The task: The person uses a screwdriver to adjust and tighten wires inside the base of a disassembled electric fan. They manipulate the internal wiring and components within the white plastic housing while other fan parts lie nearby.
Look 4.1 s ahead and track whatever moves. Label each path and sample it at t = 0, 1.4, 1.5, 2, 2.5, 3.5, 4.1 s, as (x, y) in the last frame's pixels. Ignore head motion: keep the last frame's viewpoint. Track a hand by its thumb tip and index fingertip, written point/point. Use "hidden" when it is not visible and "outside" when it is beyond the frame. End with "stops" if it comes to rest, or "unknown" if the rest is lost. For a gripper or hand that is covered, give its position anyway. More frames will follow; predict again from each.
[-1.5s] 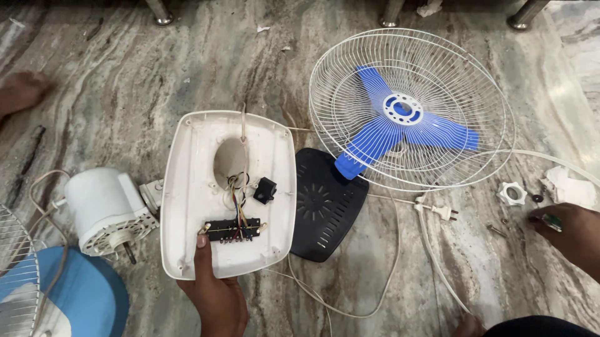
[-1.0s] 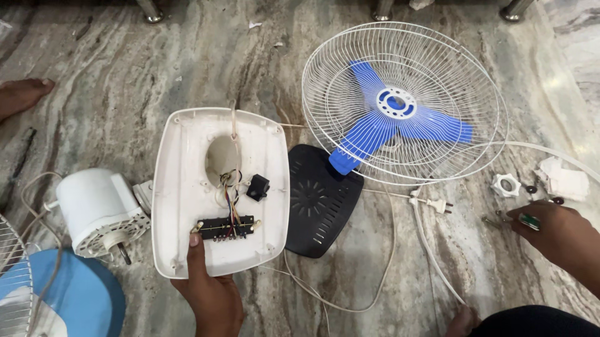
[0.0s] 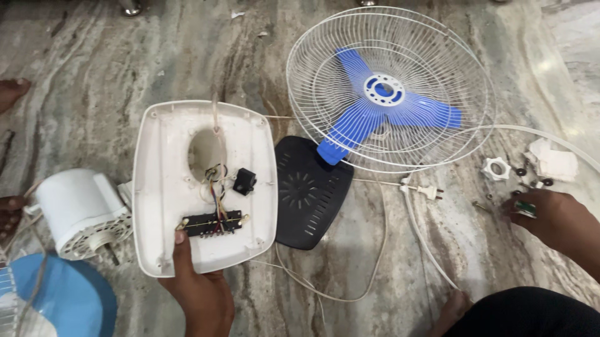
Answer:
white plastic fan base housing: (204, 187) (225, 185) (227, 186) (232, 181) (242, 178) (237, 179) (237, 180)
green-handled screwdriver: (524, 209) (272, 206) (268, 210) (270, 201) (266, 211) (262, 217) (254, 225)
small black box capacitor: (245, 182) (255, 182) (257, 182) (261, 178) (269, 180) (263, 186) (263, 186)
left hand: (182, 234)/(163, 221) (196, 235)/(193, 220) (196, 236)/(193, 222) (205, 238)/(202, 230) (218, 238)/(220, 231) (222, 239)/(236, 235) (224, 237)/(234, 232)
right hand: (509, 217)/(508, 207) (243, 224)/(240, 216) (236, 226)/(232, 218) (241, 218)/(232, 208) (234, 228)/(227, 220) (234, 233)/(226, 224) (227, 234)/(222, 227)

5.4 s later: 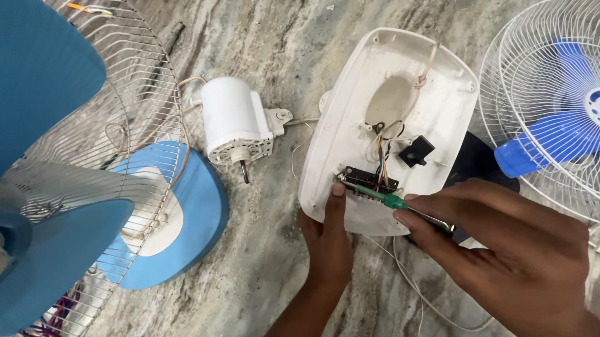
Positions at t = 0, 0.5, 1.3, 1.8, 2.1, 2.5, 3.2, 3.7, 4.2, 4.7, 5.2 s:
white plastic fan base housing: (388, 131) (386, 132) (387, 142) (389, 143) (387, 143) (389, 141) (382, 145) (382, 147) (381, 147) (382, 147) (385, 151)
green-handled screwdriver: (397, 203) (396, 205) (397, 214) (392, 200) (404, 208) (398, 200) (401, 206) (391, 201) (383, 201) (374, 193) (391, 201)
small black box capacitor: (416, 151) (415, 152) (412, 165) (412, 166) (410, 166) (412, 166) (399, 168) (400, 170) (397, 170) (396, 170) (401, 173)
left hand: (336, 188)/(335, 180) (335, 188)/(334, 182) (351, 191)/(360, 198) (353, 191)/(361, 192) (352, 190)/(359, 189) (353, 190)/(359, 187) (347, 187)/(348, 175) (348, 188)/(347, 174) (346, 188)/(346, 173) (347, 187)/(344, 169) (352, 190)/(348, 169)
right hand: (413, 219)/(423, 191) (412, 222)/(417, 198) (405, 237)/(404, 209) (403, 219)/(407, 195) (400, 222)/(405, 201) (411, 219)/(411, 202) (390, 220)/(400, 196) (396, 206)/(394, 196) (393, 212)/(393, 208) (393, 214)/(389, 201) (404, 203)/(384, 212)

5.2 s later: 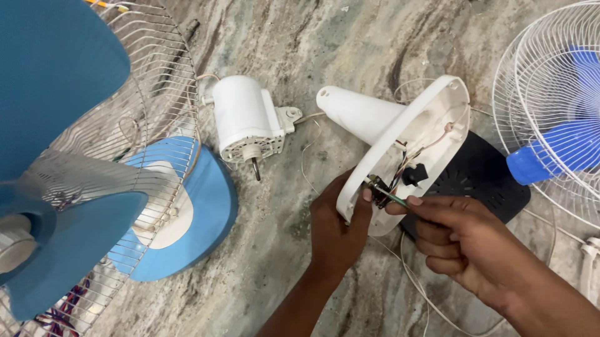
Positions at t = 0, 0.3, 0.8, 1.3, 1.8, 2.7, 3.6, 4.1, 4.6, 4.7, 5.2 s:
green-handled screwdriver: (403, 202) (417, 213) (412, 209) (422, 210) (403, 201) (394, 194) (416, 209) (399, 200) (415, 210) (397, 196) (397, 201)
small black box capacitor: (414, 174) (411, 174) (406, 175) (407, 179) (409, 181) (406, 181) (408, 182) (406, 187) (407, 179) (406, 181) (408, 185)
left hand: (364, 189)/(361, 168) (363, 187)/(360, 169) (362, 189)/(359, 162) (368, 189)/(360, 161) (371, 193)/(362, 160) (370, 192)/(360, 162) (371, 193)/(359, 159) (370, 196)/(364, 162) (366, 189)/(355, 157) (367, 190)/(356, 157) (372, 194)/(361, 159)
right hand: (416, 204)/(395, 213) (401, 218)/(404, 197) (401, 212)/(395, 199) (403, 217)/(407, 197) (415, 202)/(397, 211) (414, 217)/(403, 192) (405, 213)/(404, 202) (413, 224)/(407, 205) (404, 217)/(405, 201) (408, 216)/(407, 199) (407, 214)/(401, 202)

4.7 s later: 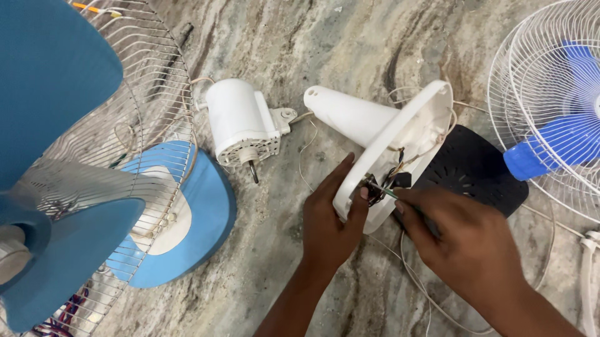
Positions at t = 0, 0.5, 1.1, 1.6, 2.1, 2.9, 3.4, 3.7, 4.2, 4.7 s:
white plastic fan base housing: (390, 152) (393, 156) (370, 124) (355, 118) (367, 133) (396, 152) (391, 151) (389, 152) (415, 163) (418, 166)
green-handled screwdriver: (393, 195) (394, 200) (448, 150) (460, 151) (476, 179) (483, 183) (511, 170) (491, 170) (471, 179) (475, 178)
small black box capacitor: (401, 180) (404, 184) (403, 149) (390, 138) (403, 151) (437, 164) (462, 148) (443, 153) (429, 161) (428, 164)
left hand: (363, 189)/(351, 156) (368, 194)/(357, 158) (333, 177)/(330, 169) (312, 175)/(293, 161) (325, 187)/(305, 174) (360, 208)/(338, 196) (353, 206)/(335, 193) (348, 206)/(329, 196) (369, 214)/(350, 202) (369, 215)/(351, 205)
right hand: (404, 215)/(403, 198) (403, 213)/(397, 201) (461, 170)/(441, 167) (466, 164)/(446, 163) (431, 191)/(445, 151) (436, 188)/(454, 166) (461, 168)/(480, 136) (446, 176)/(458, 149) (435, 180)/(442, 154) (434, 180)/(449, 154)

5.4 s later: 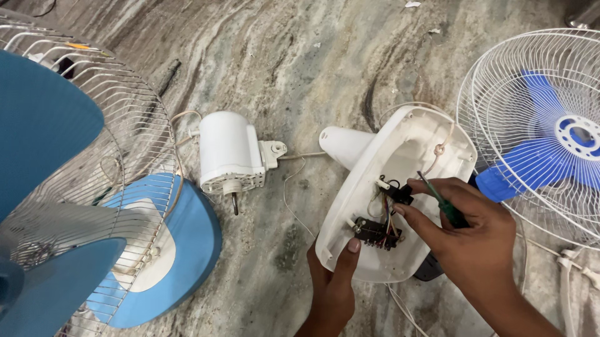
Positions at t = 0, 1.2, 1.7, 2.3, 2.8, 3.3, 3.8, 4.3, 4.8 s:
white plastic fan base housing: (394, 192) (386, 187) (384, 185) (381, 186) (382, 187) (380, 186) (376, 189) (382, 190) (395, 194)
green-handled screwdriver: (445, 205) (449, 199) (446, 201) (445, 196) (454, 189) (445, 202) (435, 207) (446, 199) (432, 209)
small black box capacitor: (400, 195) (412, 187) (414, 195) (416, 187) (415, 183) (405, 190) (401, 186) (403, 185) (397, 193)
left hand: (351, 242)/(337, 230) (340, 238)/(326, 229) (336, 236)/(326, 227) (331, 231)/(322, 221) (331, 231)/(322, 222) (328, 232)/(320, 222) (333, 247)/(325, 224) (331, 233)/(321, 225) (350, 239)/(334, 226)
right hand: (402, 210)/(413, 182) (414, 206)/(424, 167) (412, 216)/(423, 181) (419, 210)/(419, 176) (421, 200)/(431, 182) (411, 213)/(421, 181) (409, 212)/(412, 180) (409, 207)/(417, 177) (409, 211)/(408, 183)

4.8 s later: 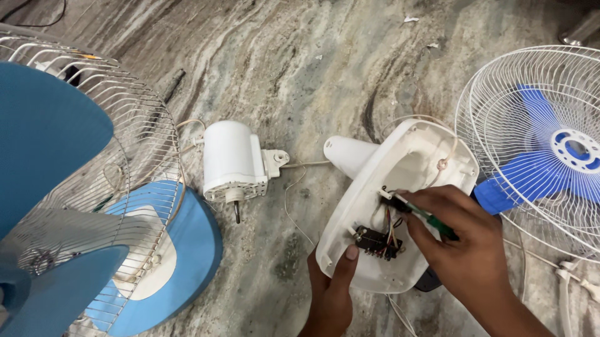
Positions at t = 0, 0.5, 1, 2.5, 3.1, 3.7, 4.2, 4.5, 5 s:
white plastic fan base housing: (395, 204) (400, 209) (393, 206) (386, 196) (394, 205) (386, 201) stops
green-handled screwdriver: (430, 219) (439, 211) (440, 211) (439, 215) (450, 202) (451, 212) (443, 215) (439, 216) (430, 214)
small black box capacitor: (397, 203) (403, 196) (407, 194) (406, 209) (412, 210) (403, 206) (400, 201) stops
left hand: (350, 248)/(334, 236) (363, 253)/(360, 233) (347, 249)/(334, 237) (333, 242)/(329, 227) (345, 251)/(335, 235) (331, 240)/(327, 223) (325, 238)/(324, 221) (324, 238)/(326, 222) (326, 239)/(331, 220)
right hand: (408, 222)/(407, 193) (410, 215)/(419, 185) (411, 215)/(419, 180) (410, 227)/(415, 200) (426, 206)/(420, 199) (428, 214)/(422, 196) (415, 220)/(411, 188) (412, 219)/(412, 189) (410, 219)/(411, 185)

